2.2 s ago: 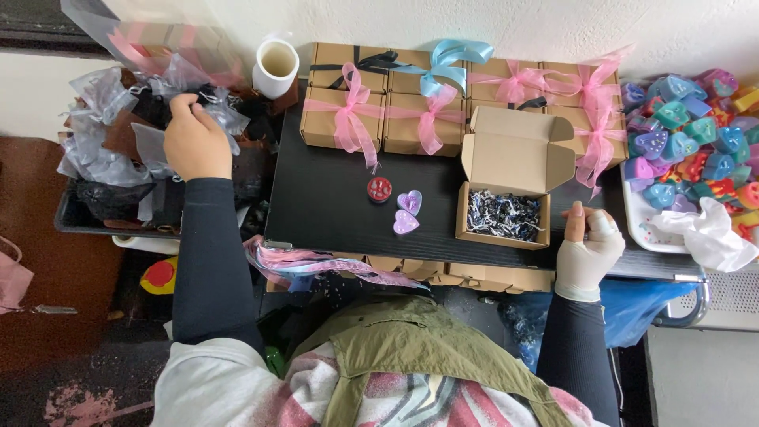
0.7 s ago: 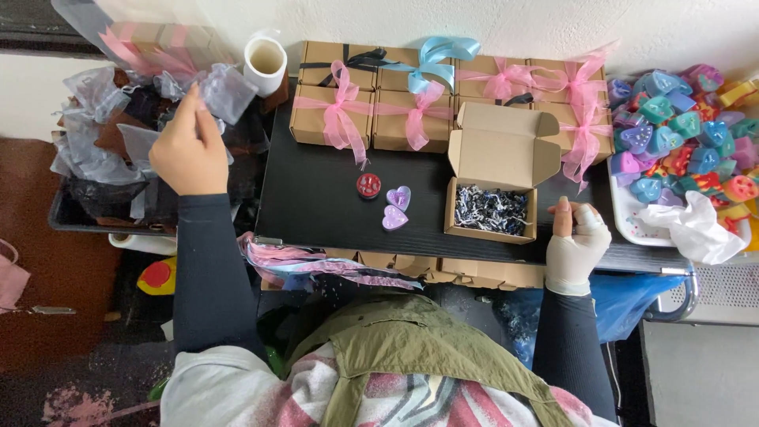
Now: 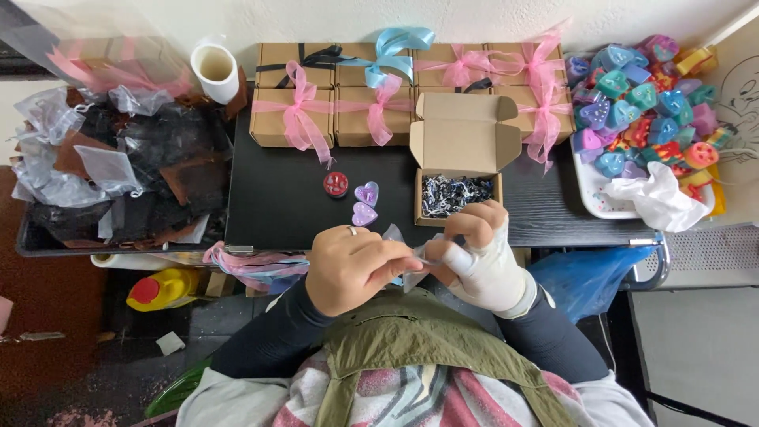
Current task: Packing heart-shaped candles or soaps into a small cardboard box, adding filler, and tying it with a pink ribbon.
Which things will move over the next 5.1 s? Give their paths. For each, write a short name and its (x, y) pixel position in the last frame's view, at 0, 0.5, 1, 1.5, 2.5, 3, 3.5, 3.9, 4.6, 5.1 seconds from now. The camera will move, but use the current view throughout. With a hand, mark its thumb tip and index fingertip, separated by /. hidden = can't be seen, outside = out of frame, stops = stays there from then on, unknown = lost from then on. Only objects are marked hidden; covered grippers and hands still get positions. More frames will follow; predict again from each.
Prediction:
lilac heart candle: (364, 213) (364, 213) (364, 213) (364, 213) (398, 231) (421, 242) (436, 247) (428, 245) (415, 243) (440, 291)
sheer silver organza pouch: (414, 270) (452, 297) (456, 309) (450, 327) (329, 268) (373, 251) (421, 245) (430, 247) (419, 243) (447, 281)
sheer silver organza pouch: hidden (364, 250) (405, 260) hidden hidden hidden hidden hidden hidden hidden
left hand: (420, 266)/(403, 253) (345, 207)/(345, 240) (428, 261)/(434, 247) (420, 273)/(430, 244) (342, 267)/(323, 248) (370, 258)/(362, 226) (418, 257)/(415, 225) (448, 264)/(435, 239) (443, 261)/(424, 232) (412, 272)/(443, 275)
right hand: (419, 271)/(430, 249) (463, 275)/(464, 268) (448, 278)/(444, 272) (452, 302)/(463, 297) (368, 229)/(345, 220) (425, 268)/(417, 228) (432, 277)/(442, 229) (426, 290)/(439, 234) (422, 276)/(430, 247) (468, 289)/(477, 277)

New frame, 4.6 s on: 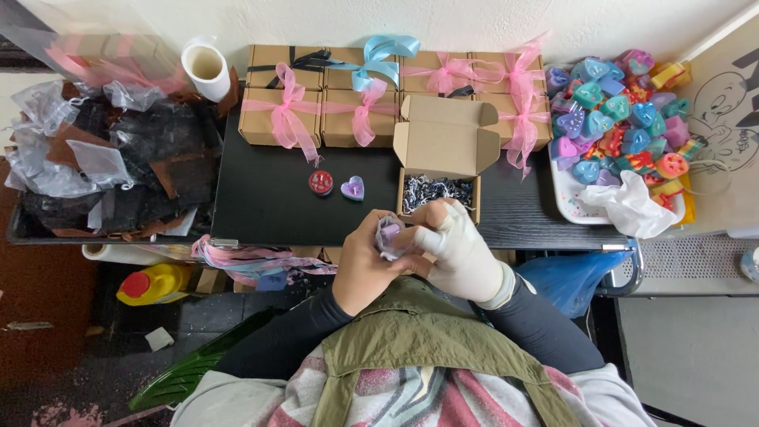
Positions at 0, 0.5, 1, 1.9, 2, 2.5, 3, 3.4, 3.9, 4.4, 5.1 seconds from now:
lilac heart candle: (390, 238) (413, 286) (415, 272) (433, 246) (437, 249) (465, 194) stops
purple and teal heart candle: (352, 187) (352, 187) (352, 187) (352, 187) (352, 187) (352, 187) (352, 187) (352, 187) (420, 239) (443, 277) (469, 267)
sheer silver organza pouch: (390, 237) (417, 275) (418, 261) (436, 239) (441, 241) (467, 191) (460, 188) stops
sheer silver organza pouch: hidden hidden hidden hidden hidden hidden hidden hidden hidden (385, 239) (436, 279)
left hand: (418, 257)/(400, 227) (386, 267)/(420, 271) (389, 226)/(428, 220) (414, 222)/(422, 219) (421, 221)/(427, 219) (422, 226)/(419, 223) (418, 228)/(414, 207) (369, 205)/(349, 169) (430, 268)/(431, 212) (359, 196)/(391, 187) (432, 265)/(435, 267)
right hand: (395, 271)/(403, 241) (438, 284)/(447, 271) (435, 253)/(445, 253) (438, 248)/(453, 210) (436, 250)/(440, 221) (465, 193)/(476, 180) (456, 194)/(479, 171) (448, 214)/(472, 193) (449, 237)/(435, 204) (447, 301)/(434, 252) (482, 290)/(457, 252)

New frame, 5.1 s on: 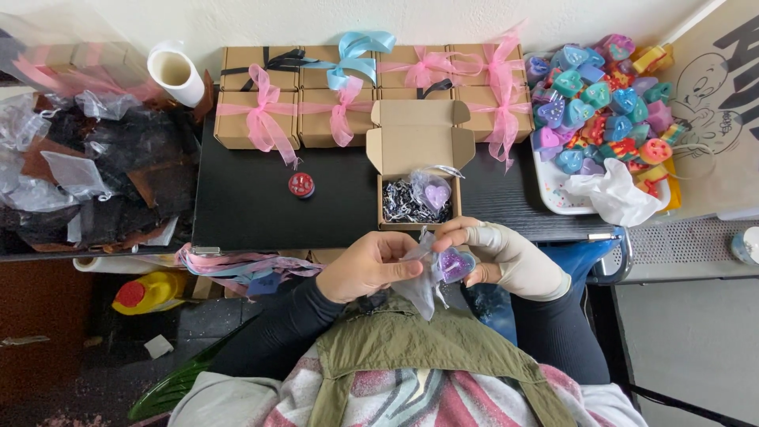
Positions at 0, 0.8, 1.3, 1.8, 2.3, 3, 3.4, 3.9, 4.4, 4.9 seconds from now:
purple and teal heart candle: (454, 264) (452, 264) (423, 264) (400, 286) (387, 270) (399, 272) (412, 251) (404, 192) stops
sheer silver organza pouch: (421, 279) (403, 282) (412, 274) (408, 280) (397, 263) (408, 272) (416, 252) (415, 188) (411, 187) (407, 188)
left hand: (417, 265)/(420, 266) (408, 279)/(388, 260) (403, 270)/(413, 275) (398, 252)/(418, 266) (380, 218)/(405, 205) (389, 213)/(413, 219) (412, 221)/(417, 205) (409, 206)/(401, 183) (402, 198)/(395, 180) (405, 190)/(400, 171)
right hand: (466, 287)/(440, 250) (456, 301)/(454, 248) (433, 287)/(437, 256) (440, 268)/(446, 262) (427, 275)/(433, 256) (475, 300)/(490, 297) (424, 243)/(425, 238) (434, 189)/(439, 174) (417, 181)/(419, 173) (433, 213)/(451, 172)

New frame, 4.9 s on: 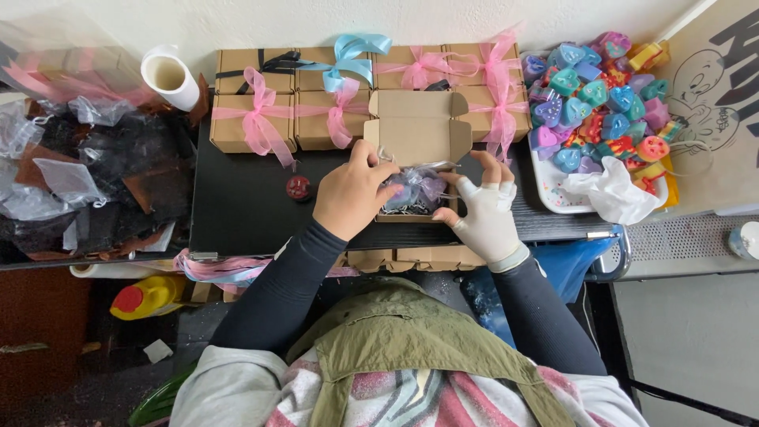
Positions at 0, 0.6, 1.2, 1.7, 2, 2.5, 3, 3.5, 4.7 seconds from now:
round red candle: (299, 187) (299, 187) (360, 217) (437, 259) (412, 272) (438, 263) (444, 264) (473, 298) (441, 313)
sheer black organza pouch: hidden hidden hidden (380, 249) (388, 230) (412, 240) (419, 260) (393, 300) (409, 278)
left hand: (399, 192)/(394, 173) (320, 212)/(283, 170) (379, 239)/(360, 198) (355, 203)/(380, 183) (332, 185)/(358, 179) (403, 252)/(400, 211) (410, 261)/(411, 234) (397, 256)/(402, 268) (414, 317)/(441, 290)
right hand: (427, 214)/(445, 173) (436, 194)/(448, 182) (441, 205)/(450, 196) (440, 289)/(424, 241) (408, 305)/(398, 257) (440, 294)/(430, 246) (443, 300)/(433, 252) (492, 330)/(460, 289) (451, 349)/(422, 308)

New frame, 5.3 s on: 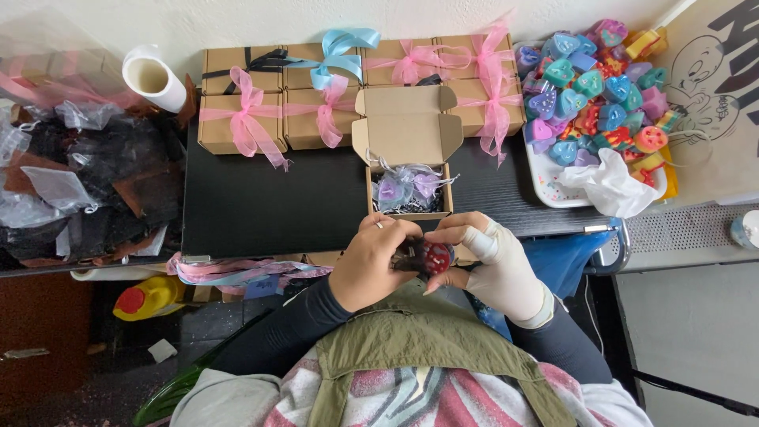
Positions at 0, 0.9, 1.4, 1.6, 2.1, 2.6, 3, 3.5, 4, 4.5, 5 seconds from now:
round red candle: (436, 257) (403, 268) (380, 259) (383, 258) (382, 253) (381, 251) (409, 236) (415, 202) stops
sheer black organza pouch: (412, 257) (407, 252) (389, 251) (389, 250) (390, 250) (389, 248) (417, 234) (417, 196) (408, 198) (408, 202) (415, 199)
left hand: (424, 272)/(418, 236) (413, 260)/(423, 237) (393, 219)/(397, 224) (385, 217)/(399, 225) (378, 212)/(401, 217) (372, 205)/(391, 196) (397, 205)/(397, 182) (398, 224)/(386, 215) (399, 215)/(385, 201) (401, 213)/(385, 200) (406, 218)/(376, 183)
right hand: (427, 292)/(433, 238) (433, 255)/(440, 251) (415, 265)/(415, 253) (408, 259)/(412, 247) (419, 247)/(432, 233) (445, 272)/(460, 260) (420, 233)/(421, 219) (416, 184)/(420, 165) (409, 188)/(408, 171) (413, 195)/(414, 189) (436, 203)/(449, 177)

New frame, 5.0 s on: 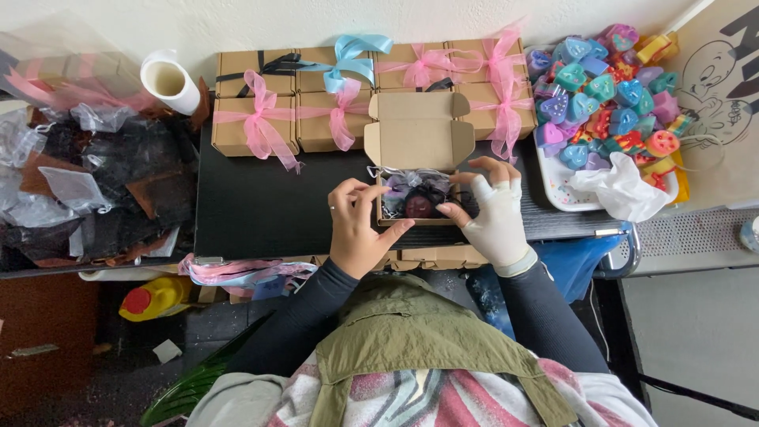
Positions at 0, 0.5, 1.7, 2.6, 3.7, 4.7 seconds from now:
small cardboard box: (416, 196) (419, 195) (419, 195) (418, 198) (415, 236) (422, 241)
left hand: (412, 221)/(382, 187) (414, 222)/(377, 169) (402, 223)/(396, 202) (401, 230)/(367, 162) (385, 236)/(377, 192) (407, 248)/(385, 197)
right hand: (441, 207)/(455, 181) (436, 234)/(458, 210) (437, 222)/(456, 214) (447, 220)/(464, 207) (443, 276)/(471, 209) (454, 255)/(472, 194)

